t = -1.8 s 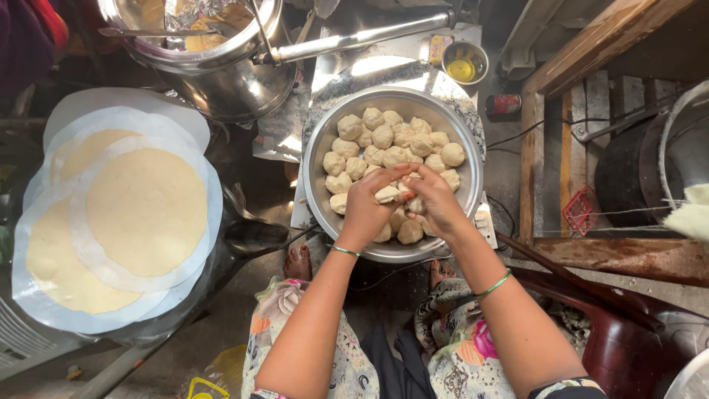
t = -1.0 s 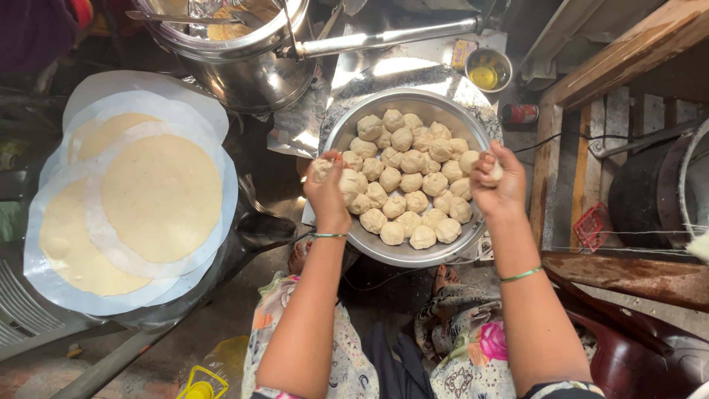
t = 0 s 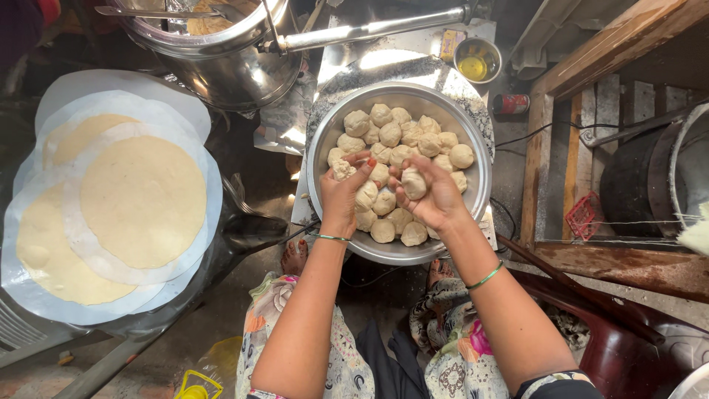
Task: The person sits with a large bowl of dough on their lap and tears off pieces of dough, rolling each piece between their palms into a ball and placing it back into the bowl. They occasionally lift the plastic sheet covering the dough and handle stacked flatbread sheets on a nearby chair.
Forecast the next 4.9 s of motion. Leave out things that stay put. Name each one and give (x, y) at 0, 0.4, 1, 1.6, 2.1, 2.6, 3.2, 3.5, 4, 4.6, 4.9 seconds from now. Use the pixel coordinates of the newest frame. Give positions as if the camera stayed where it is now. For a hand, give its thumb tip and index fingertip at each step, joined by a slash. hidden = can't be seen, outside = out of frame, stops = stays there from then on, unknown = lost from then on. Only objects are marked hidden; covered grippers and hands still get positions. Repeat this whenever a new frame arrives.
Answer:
dough lump: (354, 183) (358, 185) (386, 194) (344, 183) (349, 186) (343, 184) (347, 185) (354, 184) (380, 176) (390, 192) (386, 179)
round dough ball: (414, 183) (423, 187) (437, 177) (450, 167) (459, 179) (461, 154) (450, 157) (417, 110) stops
left hand: (372, 164)/(366, 157) (376, 169)/(373, 164) (406, 202)/(399, 181) (347, 164)/(345, 160) (344, 154)/(344, 163) (338, 163)/(341, 156) (351, 166)/(346, 162) (355, 170)/(351, 155) (355, 161)/(370, 141) (402, 214)/(376, 137) (405, 189)/(394, 163)
right hand: (410, 161)/(405, 162) (435, 145)/(429, 175) (404, 168)/(393, 160) (456, 137)/(437, 145) (478, 130)/(470, 167) (472, 134)/(454, 136) (474, 132)/(458, 141) (451, 136)/(443, 132) (389, 176)/(387, 160) (392, 182)/(388, 175) (404, 171)/(405, 166)

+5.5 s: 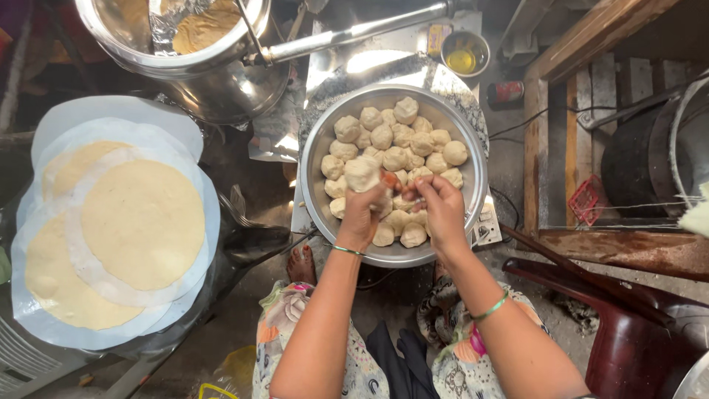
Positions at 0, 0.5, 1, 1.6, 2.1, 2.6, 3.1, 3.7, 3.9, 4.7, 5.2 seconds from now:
dough lump: (363, 175) (352, 179) (384, 184) (372, 184) (359, 177) (314, 173) (370, 190) (380, 195) (310, 181) (325, 182) (332, 182)
round dough ball: hidden hidden hidden hidden (387, 222) (454, 168) (409, 200) (419, 210) (445, 194) (455, 181) (459, 187)
left hand: (382, 172)/(389, 177) (367, 173)/(375, 183) (393, 189)/(395, 164) (373, 180)/(394, 188) (357, 169)/(377, 179) (324, 171)/(328, 166) (396, 197)/(386, 174) (395, 197)/(385, 184) (330, 169)/(326, 165) (350, 171)/(342, 171) (354, 174)/(346, 173)
right hand: (421, 182)/(412, 188) (405, 187)/(397, 193) (379, 215)/(386, 184) (387, 215)/(376, 191) (381, 214)/(375, 222) (457, 161)/(452, 146) (410, 182)/(396, 175) (416, 193)/(417, 190) (439, 179)/(449, 181) (465, 150)/(458, 165) (452, 169)/(455, 162)

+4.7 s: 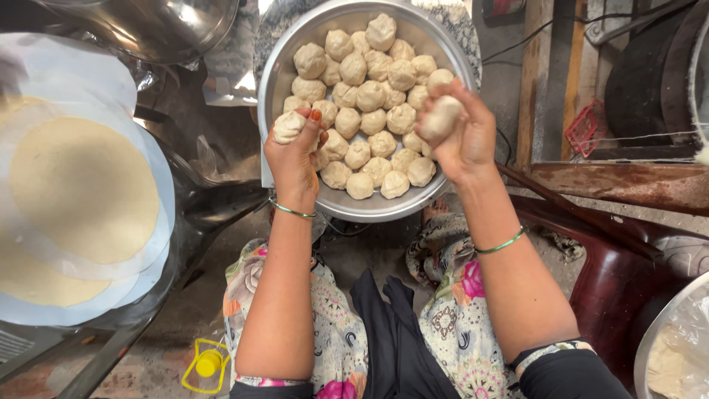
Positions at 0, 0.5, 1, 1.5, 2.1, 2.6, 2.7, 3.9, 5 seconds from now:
dough lump: (290, 127) (299, 127) (347, 133) (360, 142) (281, 128) (307, 123) (314, 126) stops
round dough ball: (441, 117) (446, 124) (388, 139) (386, 155) (445, 114) (431, 134) (430, 140) (391, 127) hidden
left hand: (318, 113)/(309, 112) (324, 116)/(315, 114) (379, 142)/(372, 121) (376, 148)/(373, 128) (299, 109)/(294, 106) (303, 107)/(310, 100) (308, 107)/(312, 103) (305, 111)/(311, 106) (336, 112)/(333, 119)
right hand: (452, 78)/(444, 98) (437, 102)/(442, 93) (402, 106)/(376, 108) (376, 131)/(361, 121) (446, 87)/(437, 89) (441, 87)/(434, 114) (443, 77)/(439, 122) (399, 117)/(392, 109) (372, 132)/(363, 139)

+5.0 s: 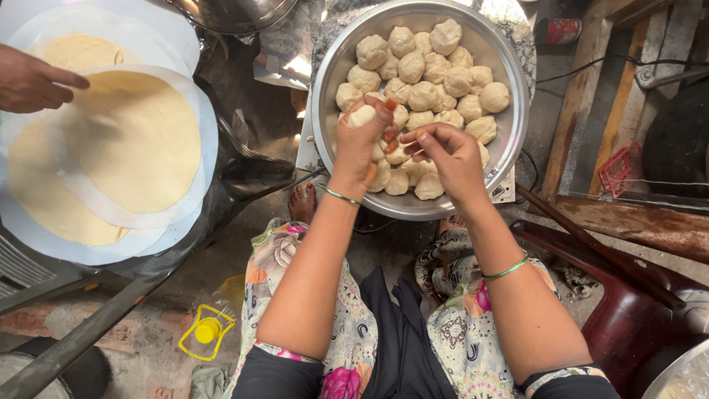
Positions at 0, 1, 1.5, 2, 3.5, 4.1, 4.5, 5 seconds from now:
dough lump: (362, 119) (403, 132) (379, 130) (380, 135) (397, 142) (401, 128) (399, 142) (398, 131)
left hand: (388, 107)/(383, 114) (413, 122)/(416, 126) (353, 102)/(384, 114) (385, 101)/(383, 111) (414, 154)/(417, 143) (421, 134)/(395, 104) (382, 103)/(391, 98) (408, 117)/(408, 122)
right hand: (420, 133)/(408, 138) (416, 144)/(417, 131) (387, 154)/(394, 120) (386, 159)/(391, 133) (403, 154)/(419, 125) (401, 154)/(408, 105) (400, 149)/(403, 134) (412, 141)/(419, 129)

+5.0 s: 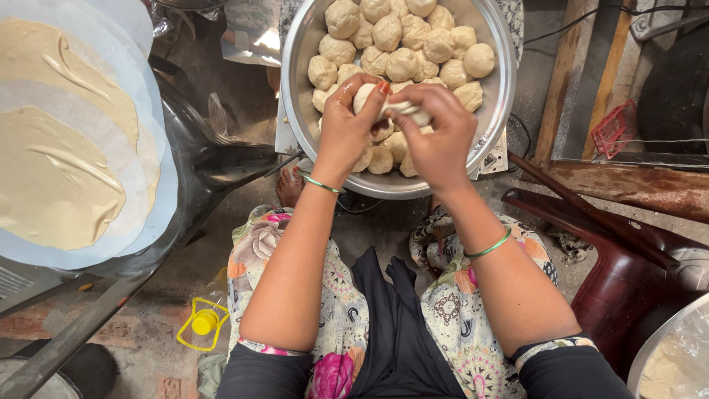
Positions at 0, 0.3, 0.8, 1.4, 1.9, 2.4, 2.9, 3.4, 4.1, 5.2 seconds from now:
dough lump: (374, 102) (380, 104) (317, 90) (391, 144) (381, 99) (346, 102) (391, 129) (402, 146) (359, 108) (285, 80)
small dough piece: (414, 112) (422, 105) (495, 79) (477, 86) (451, 78) (459, 97) (449, 99) (446, 99) (430, 99) (447, 95)
left hand: (385, 87)/(386, 92) (401, 111)/(387, 98) (320, 66)/(320, 64) (403, 99)/(396, 138) (371, 83)/(378, 67) (369, 101)/(360, 73) (431, 146)/(408, 135) (432, 172)/(412, 156) (340, 73)/(371, 86) (313, 67)/(290, 58)
right hand: (390, 112)/(396, 99) (410, 100)/(409, 90) (515, 72)/(508, 56) (498, 68)/(487, 63) (465, 65)/(452, 57) (463, 72)/(460, 74) (451, 74)/(447, 75) (448, 74)/(444, 75) (408, 99)/(407, 86) (448, 75)/(447, 73)

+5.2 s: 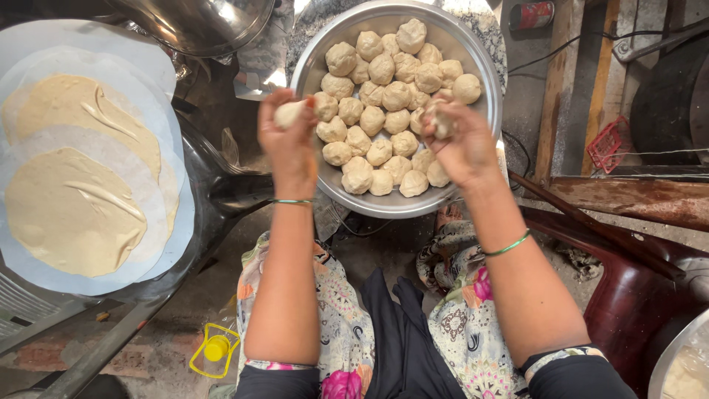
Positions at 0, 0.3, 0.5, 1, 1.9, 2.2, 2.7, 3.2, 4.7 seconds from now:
dough lump: (291, 115) (305, 120) (308, 124) (323, 136) hidden hidden hidden hidden hidden
small dough piece: (441, 122) (451, 128) (435, 129) (434, 135) (636, 252) (655, 384) hidden hidden hidden
large dough chunk: hidden hidden hidden hidden outside outside outside outside (401, 155)
left hand: (317, 103)/(296, 96) (328, 111)/(318, 102) (339, 112)/(324, 114) (310, 104)/(314, 104) (359, 123)/(366, 120) (401, 149)/(408, 149) (619, 359)/(604, 326) (616, 348)/(612, 342) (388, 125)/(379, 102)
right hand: (440, 104)/(440, 102) (456, 87)/(451, 108) (432, 109)/(430, 100) (443, 95)/(438, 119) (600, 242)/(607, 230) (652, 396)/(655, 371) (626, 353)/(629, 346) (691, 385)/outside (432, 123)/(408, 116)

